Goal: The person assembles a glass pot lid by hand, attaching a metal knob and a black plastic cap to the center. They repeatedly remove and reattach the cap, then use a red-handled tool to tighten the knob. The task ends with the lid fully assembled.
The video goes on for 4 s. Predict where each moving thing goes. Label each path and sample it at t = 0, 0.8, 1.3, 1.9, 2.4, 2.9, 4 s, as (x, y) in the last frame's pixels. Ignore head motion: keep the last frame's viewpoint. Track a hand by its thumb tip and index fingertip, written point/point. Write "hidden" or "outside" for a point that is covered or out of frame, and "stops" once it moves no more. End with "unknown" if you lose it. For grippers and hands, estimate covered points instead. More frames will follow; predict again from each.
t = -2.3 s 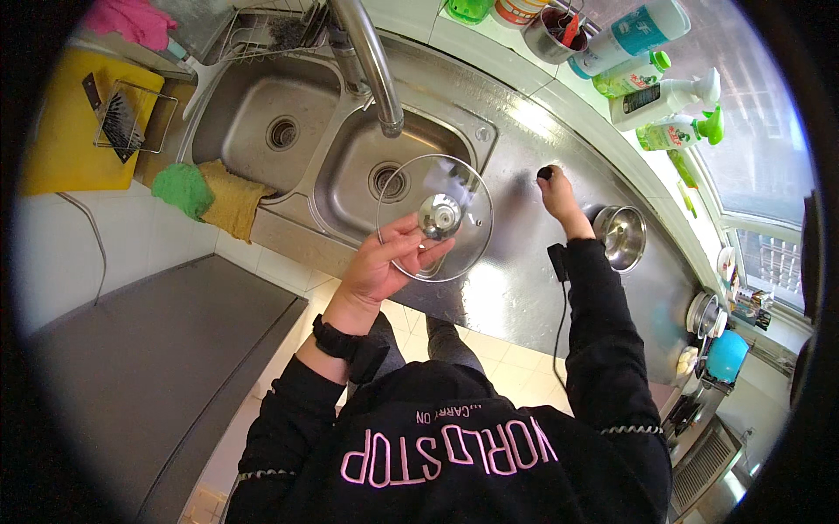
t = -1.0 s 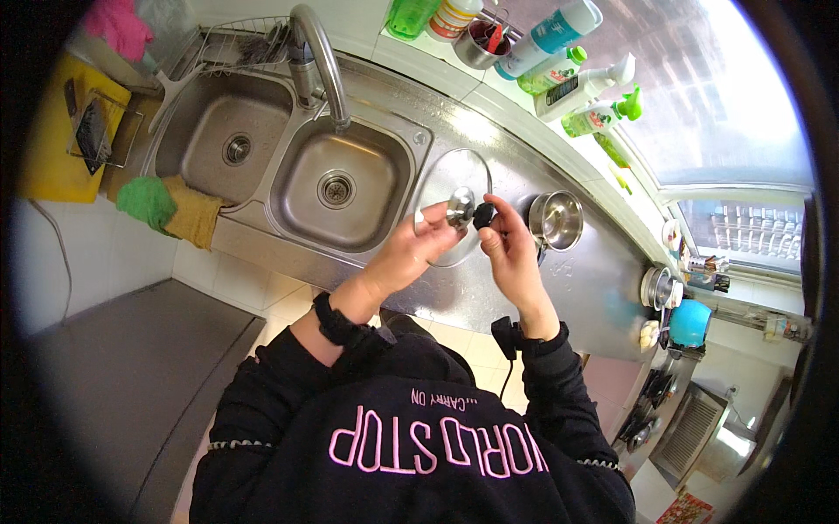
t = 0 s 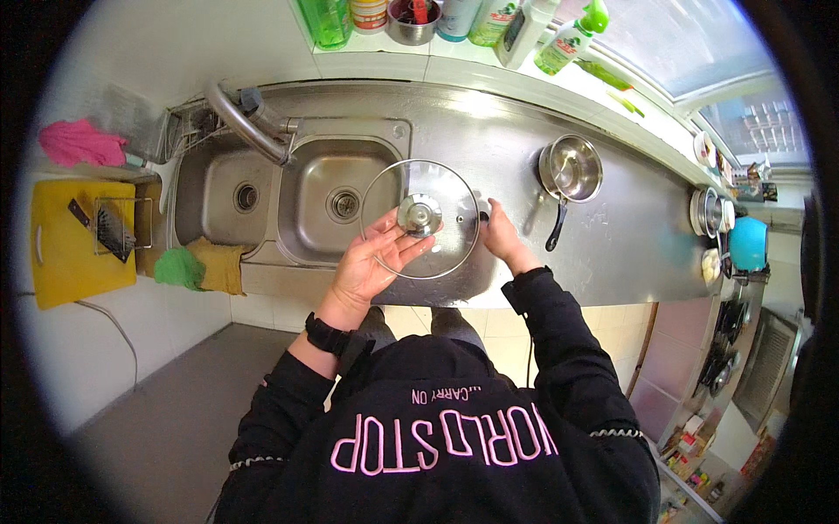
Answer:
glass pot lid: (419, 219) (471, 214) (530, 239) (541, 244) (551, 242) (552, 248) (531, 216)
round metal lid knob: (419, 215) (467, 207) (527, 231) (536, 234) (548, 231) (553, 239) (534, 211)
left hand: (390, 230)/(413, 205) (423, 224)/(458, 192) (473, 238)/(512, 210) (477, 235)/(520, 210) (484, 233)/(531, 208) (499, 242)/(540, 216) (497, 220)/(526, 205)
right hand: (482, 220)/(487, 207) (545, 231)/(533, 218) (555, 254)/(549, 244) (550, 247)/(545, 228) (552, 240)/(553, 221) (560, 248)/(558, 222) (579, 229)/(553, 199)

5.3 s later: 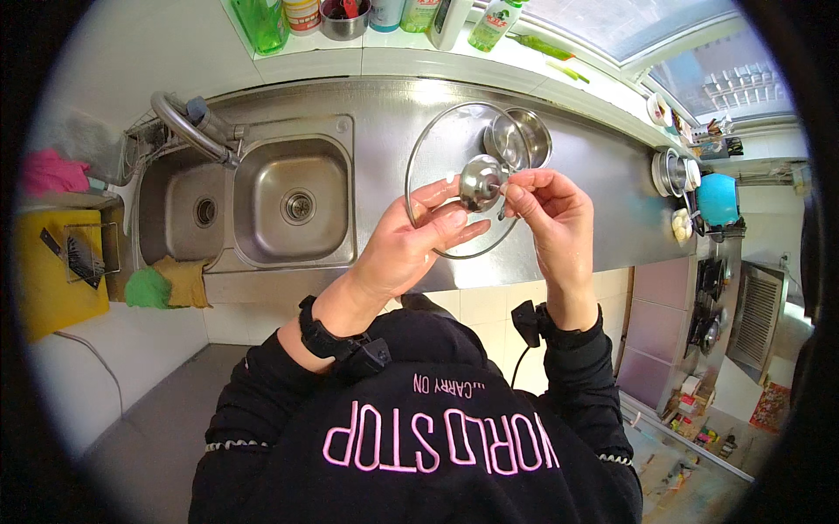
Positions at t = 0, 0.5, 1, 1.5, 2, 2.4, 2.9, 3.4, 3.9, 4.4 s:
glass pot lid: (468, 179) (464, 184) (452, 186) (448, 185) (442, 183) (436, 176) (427, 177) (426, 177) (425, 179) (428, 188)
round metal lid knob: (484, 183) (478, 186) (467, 186) (460, 186) (454, 184) (451, 180) (441, 179) (440, 179) (439, 180) (437, 186)
left hand: (461, 211)/(483, 181) (458, 212)/(476, 185) (453, 213)/(468, 185) (448, 214)/(462, 186) (443, 215)/(453, 185) (441, 216)/(448, 179) (434, 215)/(442, 180) (434, 217)/(440, 178) (430, 215)/(435, 175) (435, 219)/(437, 172)
right hand: (508, 191)/(508, 181) (501, 193)/(499, 180) (483, 203)/(485, 174) (476, 202)/(478, 186) (470, 197)/(472, 187) (466, 191)/(469, 177) (462, 193)/(463, 182) stops

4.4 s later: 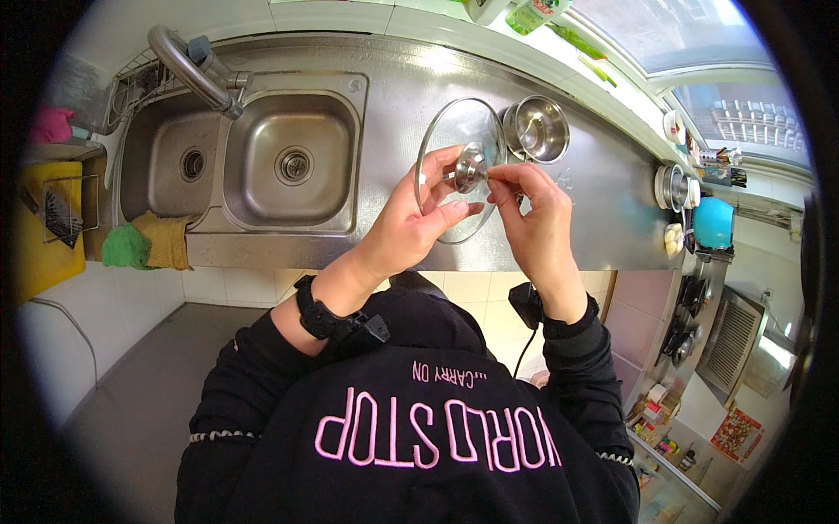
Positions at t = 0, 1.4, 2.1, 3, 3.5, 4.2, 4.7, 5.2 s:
glass pot lid: (461, 169) (470, 172) (458, 176) (387, 170) (363, 174) (382, 178) (338, 186) (354, 177)
black plastic knob cap: hidden hidden hidden (437, 175) (437, 175) (437, 177) (438, 179) (459, 179)
round metal lid knob: (471, 168) (484, 175) (472, 179) (393, 167) (366, 170) (391, 177) (343, 179) (364, 175)
left hand: (465, 204)/(473, 152) (468, 217)/(477, 146) (450, 211)/(454, 142) (364, 199)/(355, 137) (335, 202)/(327, 143) (363, 213)/(354, 143) (319, 213)/(303, 156) (346, 217)/(326, 145)
right hand: (494, 183)/(495, 174) (495, 191)/(501, 180) (483, 191)/(488, 178) (488, 170)/(485, 156) (461, 177)/(460, 163) (399, 199)/(399, 165) (442, 192)/(437, 169) (463, 208)/(457, 148)

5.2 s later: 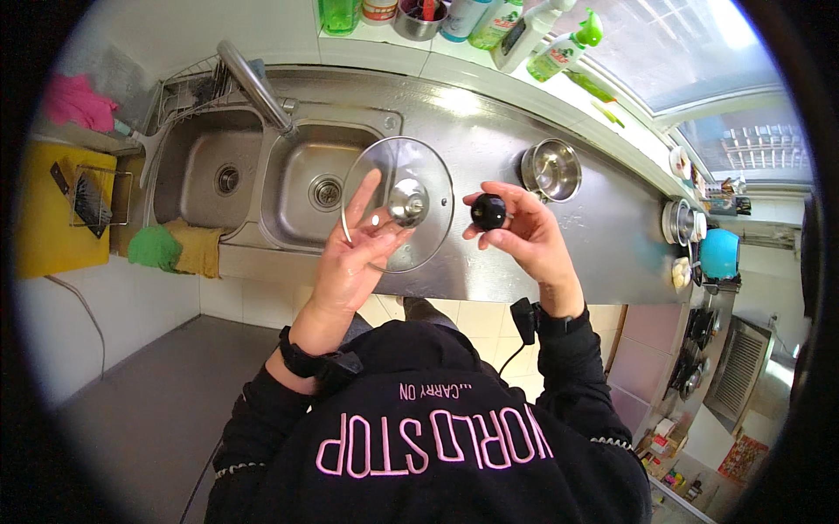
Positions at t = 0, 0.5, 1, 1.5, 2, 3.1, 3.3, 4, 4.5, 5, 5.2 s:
glass pot lid: (399, 204) (466, 200) (479, 196) (486, 199) (495, 203) (474, 207) stops
black plastic knob cap: (488, 211) (505, 225) (508, 228) (516, 230) (521, 233) (507, 217) (504, 209) (510, 210) (505, 218) (506, 223) (504, 228)
round metal lid knob: (408, 203) (478, 207) (490, 208) hidden hidden (482, 209) (478, 205) (483, 206) stops
left hand: (391, 238)/(375, 175) (463, 247)/(466, 179) (471, 250)/(486, 186) (472, 249)/(491, 193) (478, 249)/(500, 198) (466, 229)/(465, 170) (463, 224)/(460, 167) (468, 223)/(466, 166) (464, 229)/(466, 172) (464, 233)/(467, 173) (468, 236)/(473, 176)
right hand: (489, 236)/(485, 185) (498, 245)/(511, 201) (506, 241)/(522, 210) (523, 225)/(528, 208) (504, 247)/(524, 224) (541, 231)/(520, 216) (544, 229)/(530, 208) (531, 228)/(547, 188) (517, 224)/(544, 185) (497, 239)/(521, 183) (506, 236)/(536, 185)

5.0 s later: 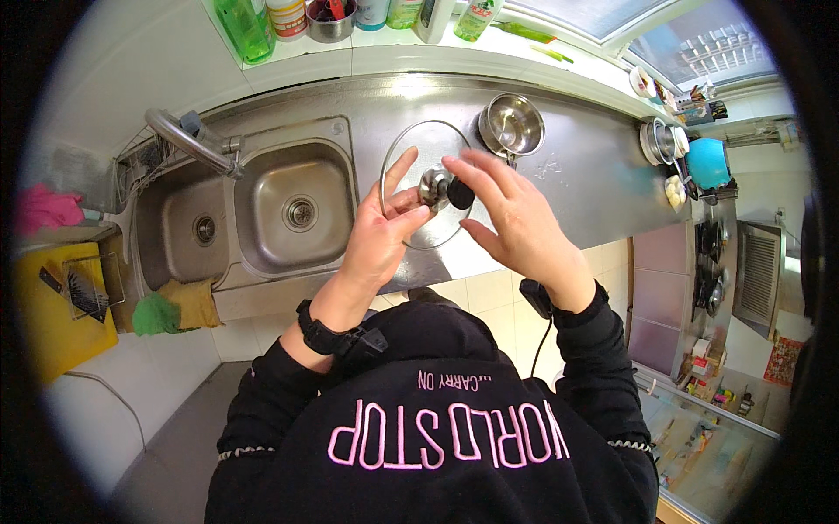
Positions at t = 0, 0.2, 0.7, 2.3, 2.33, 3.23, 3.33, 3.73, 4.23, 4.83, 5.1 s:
glass pot lid: (429, 183) (430, 184) (434, 171) (465, 185) (465, 185) (484, 184) (481, 185) (463, 183) (452, 184) (447, 172) (437, 165)
black plastic knob cap: (460, 193) (463, 198) (468, 193) (492, 211) (492, 210) (499, 213) (498, 207) (491, 212) (476, 203) (468, 192) (461, 181)
round metal lid knob: (437, 187) (439, 188) (446, 179) hidden hidden hidden hidden (473, 195) (459, 193) (454, 179) (444, 172)
left hand: (426, 214)/(413, 154) (430, 216)/(419, 155) (438, 218)/(432, 155) (453, 231)/(463, 174) (453, 231)/(465, 175) (464, 232)/(488, 183) (466, 232)/(482, 182) (458, 232)/(462, 171) (448, 221)/(445, 173) (444, 204)/(442, 162) (437, 196)/(433, 158)
right hand: (460, 211)/(464, 147) (470, 205)/(484, 144) (468, 218)/(490, 153) (484, 219)/(506, 176) (489, 216)/(506, 176) (505, 213)/(502, 192) (479, 232)/(504, 187) (485, 231)/(494, 195) (466, 214)/(480, 186) (463, 186)/(465, 187) (464, 190)/(478, 156)

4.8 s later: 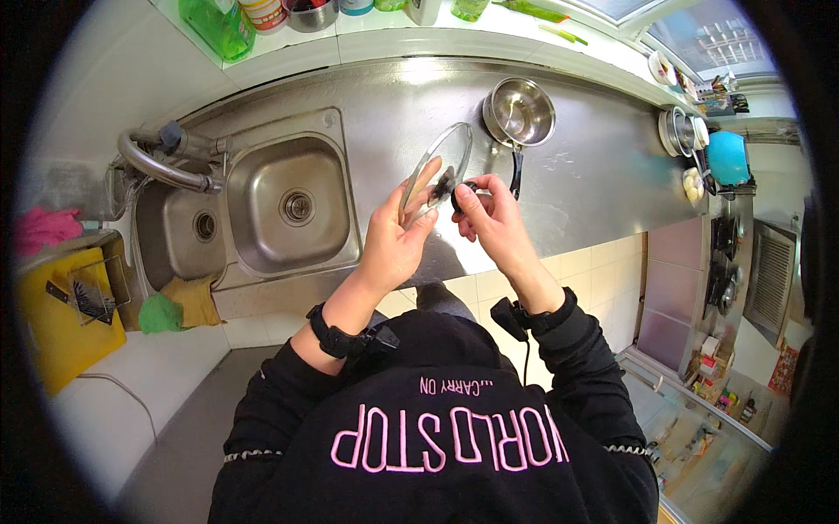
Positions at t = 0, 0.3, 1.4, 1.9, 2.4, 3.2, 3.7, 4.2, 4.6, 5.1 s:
glass pot lid: (437, 177) (427, 167) (417, 163) (414, 166) (415, 176) (415, 180) (407, 176) (405, 177) (402, 176) (409, 171)
black plastic knob cap: (463, 196) (454, 184) (444, 178) (439, 179) (439, 177) (432, 179) (431, 179) (437, 183) (455, 185) hidden
round metal lid knob: (444, 185) (435, 175) (425, 170) (420, 171) (421, 180) (419, 183) (412, 177) (409, 178) (407, 176) (415, 174)
left hand: (433, 213)/(431, 166) (427, 202)/(423, 159) (420, 192)/(411, 157) (418, 195)/(408, 159) (418, 197)/(404, 163) (415, 196)/(402, 163) (410, 193)/(398, 158) (407, 194)/(395, 160) (393, 189)/(381, 159) (401, 193)/(386, 149)
right hand: (456, 191)/(460, 189) (458, 193)/(476, 155) (436, 201)/(442, 154) (437, 168)/(445, 163) (438, 191)/(437, 181) (447, 196)/(425, 180) (428, 176)/(438, 152) (447, 190)/(426, 172) (459, 196)/(454, 177) (426, 179)/(427, 166)

